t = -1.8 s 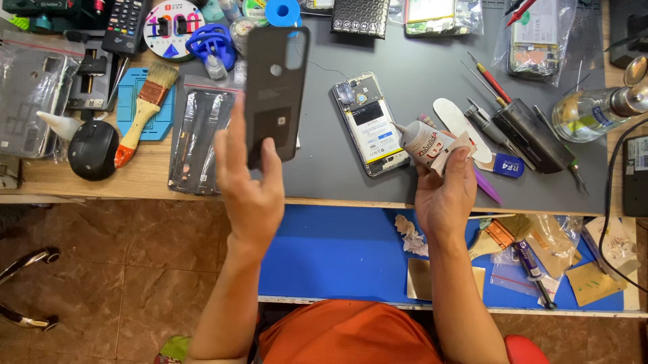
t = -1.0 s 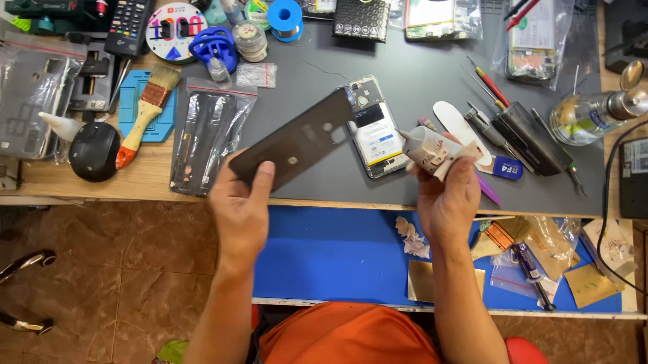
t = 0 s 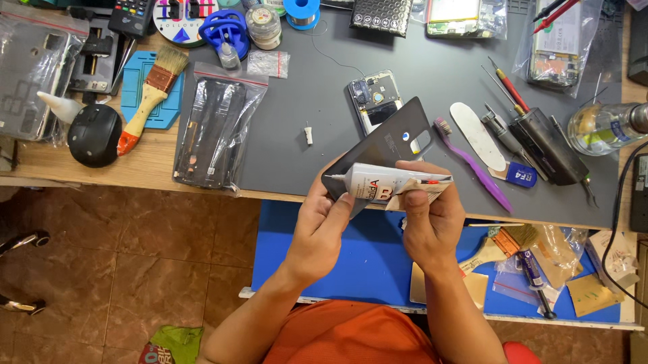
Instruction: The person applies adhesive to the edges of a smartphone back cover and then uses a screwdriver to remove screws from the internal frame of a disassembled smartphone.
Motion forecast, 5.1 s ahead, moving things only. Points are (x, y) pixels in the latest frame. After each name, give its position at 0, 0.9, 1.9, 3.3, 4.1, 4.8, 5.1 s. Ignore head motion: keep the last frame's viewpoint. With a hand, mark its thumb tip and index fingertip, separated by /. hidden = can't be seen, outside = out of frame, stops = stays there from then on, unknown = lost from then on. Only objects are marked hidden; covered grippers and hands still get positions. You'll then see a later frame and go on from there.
dark gray phone back cover: (377, 154) (377, 155) (376, 157) (375, 161) (373, 162) (369, 165) (368, 166)
white adhesive tube: (390, 185) (389, 184) (396, 180) (409, 170) (417, 164) (423, 160) (428, 157)
left hand: (346, 196)/(352, 157) (349, 198)/(355, 159) (346, 198)/(354, 166) (341, 203)/(351, 173) (339, 205)/(347, 175) (336, 203)/(346, 169) (334, 202)/(344, 167)
right hand: (418, 192)/(405, 162) (414, 194)/(404, 166) (418, 186)/(408, 162) (432, 177)/(423, 153) (441, 171)/(433, 146) (445, 166)/(438, 142) (450, 163)/(443, 140)

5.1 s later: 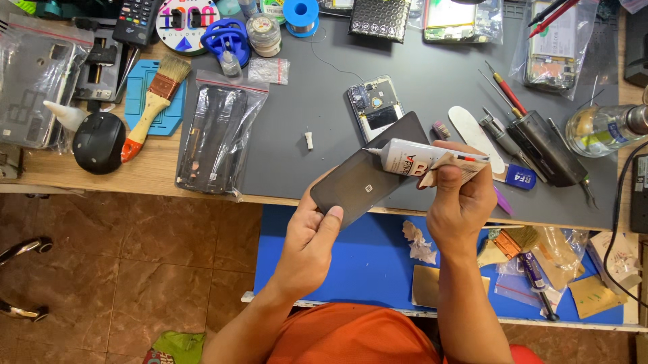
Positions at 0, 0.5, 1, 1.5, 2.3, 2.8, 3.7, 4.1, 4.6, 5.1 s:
dark gray phone back cover: (369, 170) (367, 170) (364, 171) (362, 173) (362, 176) (360, 173) (355, 170) (348, 168) (342, 164) (338, 162)
white adhesive tube: (427, 161) (433, 156) (441, 152) (446, 149) (456, 143) (461, 138) (458, 136) (456, 138) (451, 140) (448, 143)
left hand: (335, 206)/(345, 171) (332, 207)/(341, 172) (329, 208)/(338, 173) (332, 210)/(337, 174) (329, 210)/(334, 175) (325, 210)/(330, 174) (322, 210)/(327, 173) (316, 209)/(322, 172) (312, 207)/(316, 169) (307, 205)/(309, 169)
right hand: (449, 166)/(442, 144) (459, 162)/(451, 143) (467, 159)/(458, 140) (470, 156)/(461, 140) (479, 147)/(470, 131) (483, 142)/(474, 121) (481, 141)/(474, 121) (476, 144)/(469, 125) (471, 144)/(464, 129) (468, 148)/(462, 133)

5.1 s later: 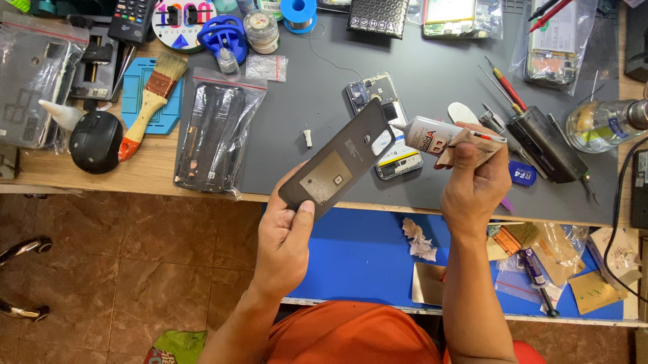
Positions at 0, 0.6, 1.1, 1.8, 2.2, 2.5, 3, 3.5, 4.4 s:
dark gray phone back cover: (337, 160) (330, 155) (326, 153) (324, 153) (324, 153) (323, 152) (321, 150) (319, 149) (315, 148)
white adhesive tube: (449, 140) (446, 142) (440, 145) (427, 151) (421, 157) (415, 161) (407, 169) (397, 176) (379, 195)
left hand: (306, 204)/(308, 167) (302, 202)/(302, 165) (299, 204)/(299, 166) (299, 207)/(298, 169) (299, 206)/(299, 170) (298, 205)/(298, 170) (297, 203)/(297, 167) (294, 204)/(294, 168) (291, 201)/(286, 166)
right hand: (469, 145)/(462, 130) (463, 145)/(456, 130) (453, 148)/(449, 130) (441, 156)/(439, 138) (434, 161)/(432, 143) (430, 165)/(428, 148) (420, 174)/(420, 155) (409, 181)/(409, 164) (387, 202)/(390, 183)

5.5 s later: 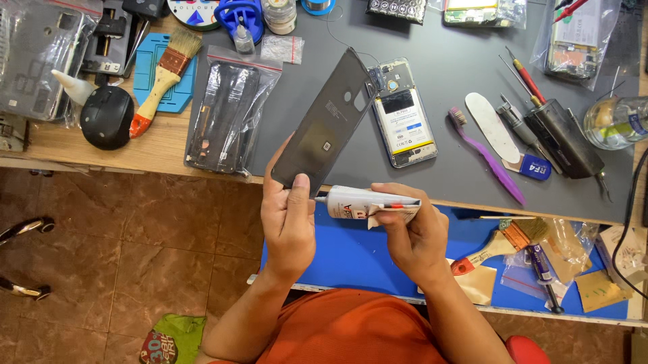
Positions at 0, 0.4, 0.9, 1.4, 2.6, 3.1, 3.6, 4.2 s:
dark gray phone back cover: (324, 123) (295, 98) (268, 170) (263, 172) (255, 175) (249, 178) (243, 184) (253, 171)
white adhesive tube: (369, 204) (428, 188) (429, 185) (415, 183) (398, 196) (392, 204) (385, 213) (448, 198)
left hand: (299, 177)/(289, 143) (293, 159)/(285, 139) (308, 168)/(308, 139) (315, 180)/(287, 148) (308, 174)/(292, 152) (306, 172)/(292, 150) (307, 173)/(291, 151) (313, 170)/(310, 147)
right hand: (386, 213)/(384, 189) (466, 188)/(434, 169) (461, 200)/(448, 167) (436, 193)/(430, 163) (410, 206)/(412, 182) (404, 216)/(405, 191) (397, 226)/(398, 198) (490, 203)/(449, 184)

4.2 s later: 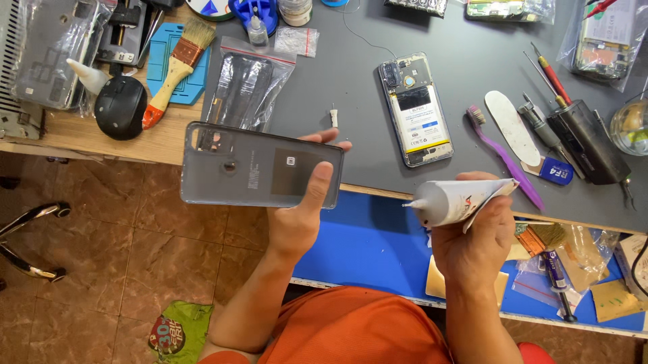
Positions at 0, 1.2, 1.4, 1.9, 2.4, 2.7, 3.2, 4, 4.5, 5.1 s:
dark gray phone back cover: (261, 167) (353, 188) (353, 188) (351, 184) (353, 182) (354, 183) (355, 184) (349, 184) (352, 185) (355, 186)
white adhesive tube: (461, 199) (437, 173) (436, 173) (436, 178) (432, 180) (433, 179) (438, 174) (442, 175) (441, 171) (444, 163)
left hand: (322, 167)/(320, 143) (303, 203)/(398, 216) (305, 201)/(396, 219) (300, 197)/(394, 219) (306, 195)/(394, 221) (314, 193)/(395, 220) (317, 192)/(396, 220) (301, 193)/(394, 218) (308, 191)/(397, 219) (315, 198)/(396, 186)
right hand: (506, 207)/(462, 185) (467, 182)/(460, 155) (467, 182)/(457, 153) (461, 185)/(452, 158) (457, 187)/(448, 162) (458, 188)/(449, 161) (462, 183)/(456, 156) (467, 185)/(460, 161) (463, 182)/(459, 159) (468, 174)/(463, 150)

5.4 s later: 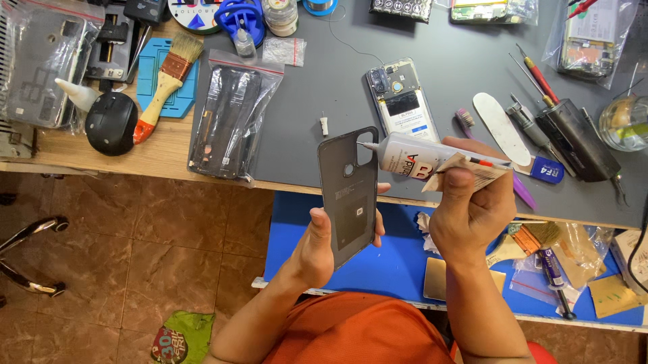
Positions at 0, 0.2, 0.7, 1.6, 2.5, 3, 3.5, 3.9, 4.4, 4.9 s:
dark gray phone back cover: (349, 194) (350, 193) (339, 190) (341, 192) (338, 187) (303, 116) (326, 117) stops
white adhesive tube: (437, 162) (441, 156) (442, 168) (435, 178) (455, 170) (532, 167) (562, 182) (542, 194) (473, 211) (471, 202)
small white tube cap: (324, 125) (324, 125) (324, 125) (324, 125) (324, 125) (324, 125) (324, 125) (353, 134) (417, 206) (435, 200)
left hand: (310, 206)/(389, 191) (311, 207)/(390, 193) (291, 202)/(384, 187) (299, 208)/(386, 197) (302, 205)/(371, 174) (277, 101)/(254, 138) (276, 112)/(258, 108) (351, 138)/(344, 131) (419, 213)/(424, 198) (434, 208)/(449, 192)
right hand: (458, 171)/(455, 147) (461, 162)/(457, 139) (472, 174)/(459, 149) (456, 185)/(449, 163) (490, 179)/(479, 157) (575, 175)/(530, 154) (604, 194)/(557, 165) (590, 204)/(536, 178) (521, 224)/(460, 187) (508, 211)/(455, 185)

